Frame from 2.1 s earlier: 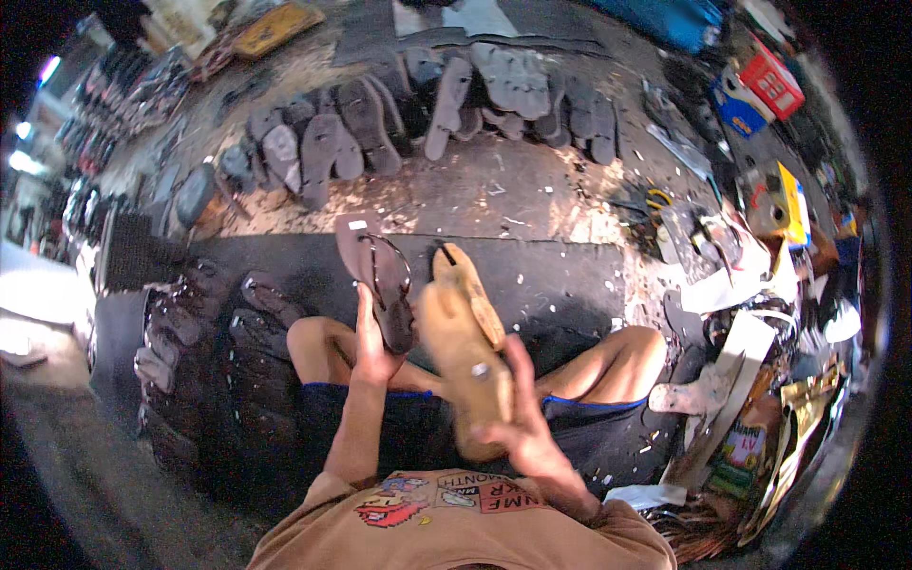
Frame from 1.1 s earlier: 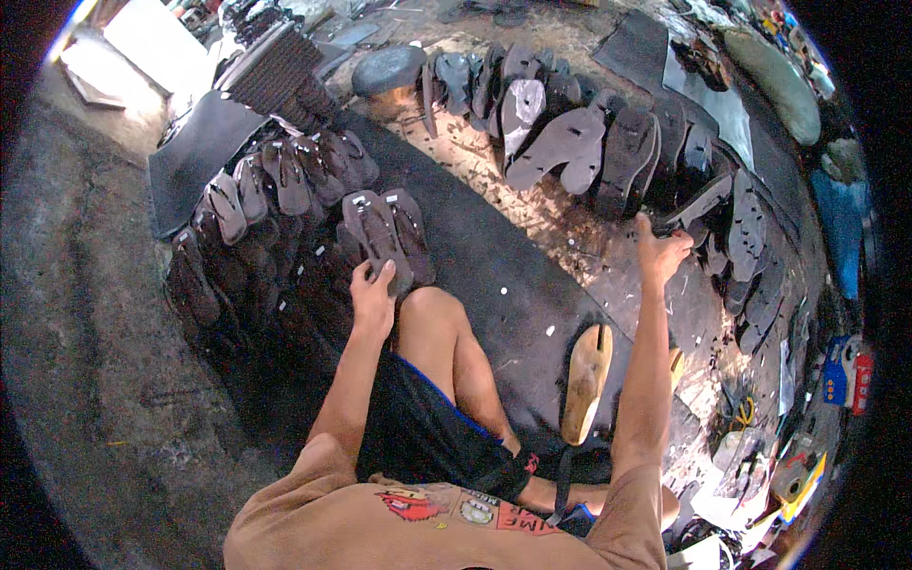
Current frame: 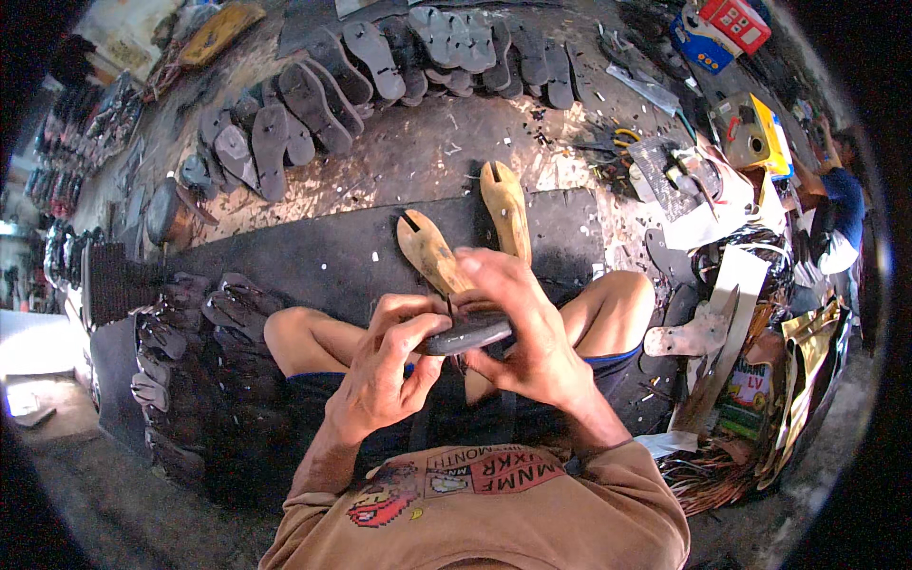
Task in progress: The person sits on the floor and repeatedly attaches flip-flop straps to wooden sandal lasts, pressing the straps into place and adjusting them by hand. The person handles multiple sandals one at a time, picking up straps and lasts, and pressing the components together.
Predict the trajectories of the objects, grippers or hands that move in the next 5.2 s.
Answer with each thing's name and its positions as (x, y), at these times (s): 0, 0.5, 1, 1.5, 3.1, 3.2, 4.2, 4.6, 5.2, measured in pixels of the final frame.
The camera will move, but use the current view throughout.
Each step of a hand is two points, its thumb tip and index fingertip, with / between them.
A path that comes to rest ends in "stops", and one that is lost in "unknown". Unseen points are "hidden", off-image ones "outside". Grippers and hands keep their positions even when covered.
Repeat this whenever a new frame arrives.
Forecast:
wooden shoe last with metal stud: (506, 211) (504, 211) (444, 315) (391, 309) (402, 299) (410, 289) (415, 273) (492, 226) (475, 214)
brown flip-flop: (465, 332) (356, 270) (290, 272) (313, 257) (370, 254) (373, 250) (382, 240) (361, 274) (262, 274)
left hand: (441, 353)/(444, 317) (320, 257)/(334, 204) (273, 272)/(227, 236) (310, 241)/(303, 215) (396, 304)/(397, 278) (400, 297)/(397, 273) (367, 281)/(418, 259) (349, 297)/(387, 269) (301, 325)/(286, 315)
right hand: (464, 349)/(461, 298) (497, 243)/(523, 212) (494, 320)/(469, 326) (429, 365)/(433, 319) (442, 350)/(452, 310) (430, 366)/(456, 302) (430, 369)/(463, 266) (493, 249)/(506, 198) (430, 107)/(423, 67)

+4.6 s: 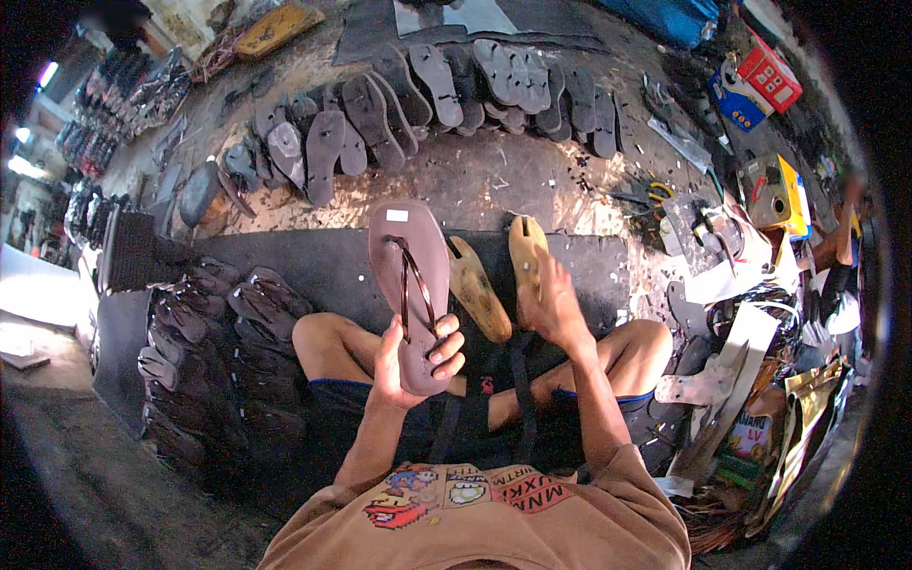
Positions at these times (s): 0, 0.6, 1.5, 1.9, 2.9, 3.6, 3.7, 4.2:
wooden shoe last with metal stud: (529, 264) (515, 251) (515, 251) (515, 251) (456, 336) (436, 322) (434, 319) (427, 358)
brown flip-flop: (412, 292) (310, 281) (274, 303) stops
brown flip-flop: hidden hidden (448, 340) (500, 356) (344, 281) (395, 298) (396, 293) (454, 324)
left hand: (393, 313)/(433, 291) (331, 334)/(316, 321) (448, 355)/(444, 324) (476, 370)/(462, 341) (339, 264)/(326, 234) (391, 267)/(390, 238) (378, 262)/(393, 238) (385, 343)/(437, 337)
right hand: (527, 285)/(544, 239) (480, 142)/(479, 103) (483, 344)/(483, 285) (497, 367)/(494, 314) (500, 372)/(493, 343) (461, 378)/(468, 334) (455, 374)/(467, 330) (475, 356)/(455, 361)

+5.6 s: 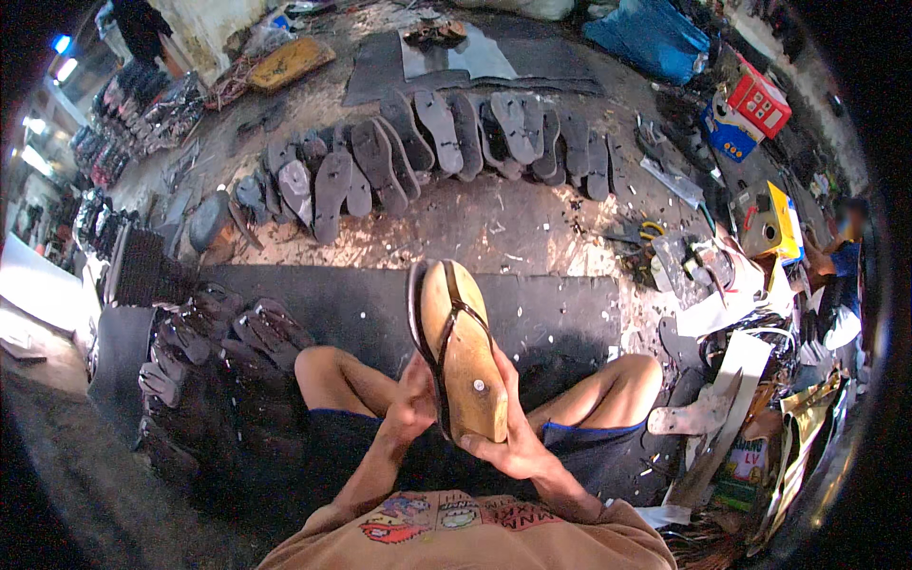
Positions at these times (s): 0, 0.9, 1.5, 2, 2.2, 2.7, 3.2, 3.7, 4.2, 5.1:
wooden shoe last with metal stud: (466, 356) (502, 314) (521, 291) (521, 291) (521, 291) (521, 291) (520, 298) (437, 366) (430, 340) (448, 370)
brown flip-flop: (426, 335) (480, 350) (244, 404) (252, 401) stops
brown flip-flop: hidden hidden hidden (406, 351) (467, 388) (501, 382) (386, 312) (345, 301) (376, 309) (451, 304)
left hand: (428, 366)/(456, 340) (457, 395)/(495, 389) (256, 421)/(253, 425) (421, 374)/(410, 347) (449, 395)/(462, 383) (470, 398)/(461, 378) (347, 277)/(367, 250) (342, 289)/(323, 258) (375, 309)/(401, 291) (447, 376)/(432, 340)
right hand: (457, 437)/(493, 341) (447, 317)/(435, 257) (554, 123)/(562, 111) (476, 371)/(479, 325) (487, 396)/(478, 351) (491, 391)/(477, 345) (523, 329)/(541, 297) (476, 404)/(475, 369) (446, 399)/(454, 356) (479, 388)/(468, 374)

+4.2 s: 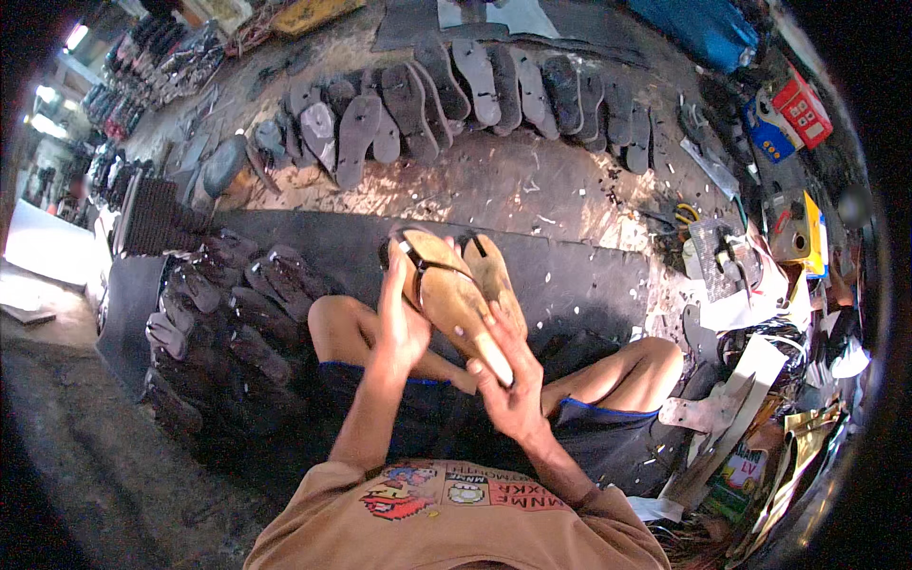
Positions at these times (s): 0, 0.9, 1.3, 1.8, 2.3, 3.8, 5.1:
wooden shoe last with metal stud: (455, 302) (470, 335) (513, 326) (476, 316) (549, 278) (555, 256) (555, 256)
brown flip-flop: (406, 268) (474, 269) (472, 297) (443, 277) (406, 269) (262, 389) (262, 389)
brown flip-flop: hidden hidden hidden hidden hidden (410, 318) (406, 296)
left hand: (398, 265)/(427, 247) (471, 344)/(457, 302) (450, 337)/(462, 346) (434, 326)/(484, 310) (391, 284)/(432, 273) (385, 342)/(349, 292) (391, 273)/(403, 230)
right hand: (467, 368)/(480, 323) (501, 358)/(490, 341) (500, 410)/(513, 330) (467, 403)/(523, 310) (537, 326)/(571, 274) (492, 330)/(493, 308) (490, 318)/(511, 276)

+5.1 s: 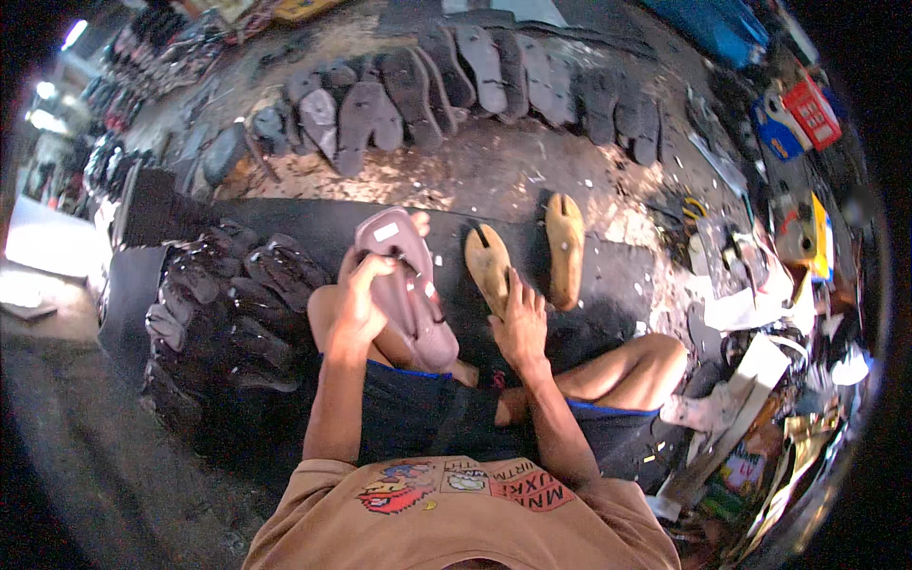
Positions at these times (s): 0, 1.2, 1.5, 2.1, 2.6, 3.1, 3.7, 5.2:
wooden shoe last with dark stains: (492, 271) (441, 302) (479, 320) (496, 305) (543, 341) (475, 292) (522, 260) (522, 260)
brown flip-flop: (408, 288) (423, 263) (495, 280) (509, 261) (492, 337) (471, 241) (445, 306) hidden
left hand: (393, 264)/(406, 220) (423, 309)/(447, 301) (437, 319)/(478, 318) (511, 330)/(457, 286) (481, 369)/(483, 383) (440, 331)/(453, 302) (427, 355)/(412, 317) (481, 364)/(474, 319)
right hand: (494, 309)/(516, 268) (457, 379)/(462, 341) (511, 335)/(490, 348) (497, 376)/(516, 321) (546, 397)/(515, 364) (459, 367)/(520, 290) (469, 297)/(479, 228) (510, 349)/(522, 299)

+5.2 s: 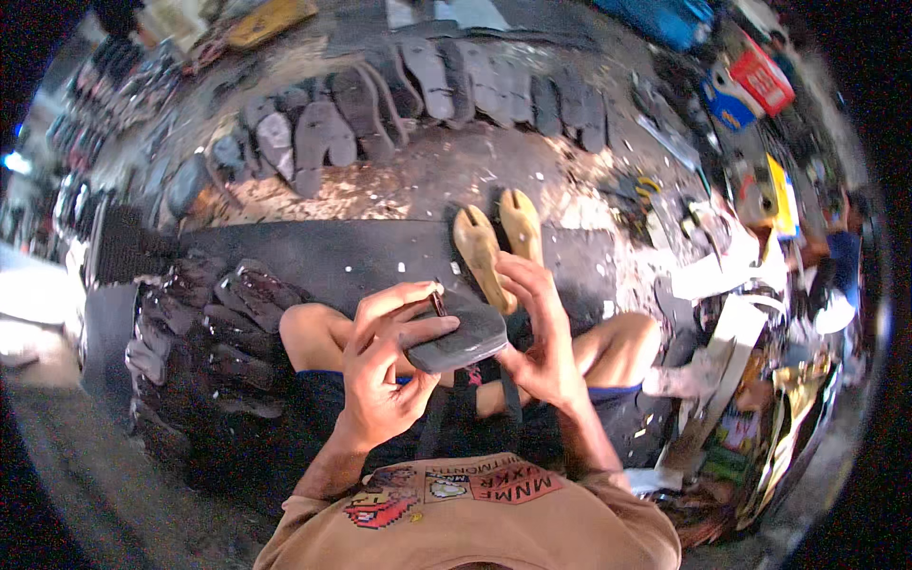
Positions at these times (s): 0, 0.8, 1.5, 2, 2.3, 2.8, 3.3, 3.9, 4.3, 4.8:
wooden shoe last with metal stud: (522, 228) (522, 228) (524, 237) (453, 322) (435, 304) (422, 293) (404, 331) (445, 337) (483, 302) (511, 297)
brown flip-flop: (456, 335) (484, 338) (413, 281) (349, 249) (360, 243) (376, 252) (419, 299) (456, 270) (439, 278) (462, 249)
left hand: (453, 348)/(439, 303) (469, 344)/(465, 323) (361, 220)/(385, 200) (327, 236)/(294, 203) (359, 229)/(343, 194) (378, 232)/(372, 201) (372, 311)/(416, 303) (434, 353)/(428, 309) (427, 323)/(428, 336) (437, 316)/(454, 309)
right hand: (480, 336)/(486, 284) (508, 356)/(501, 321) (527, 265)/(544, 239) (504, 353)/(494, 332) (478, 369)/(483, 320) (451, 361)/(464, 317) (464, 362)/(454, 347) (466, 359)/(450, 355) (464, 390)/(478, 316) (495, 401)/(530, 297)

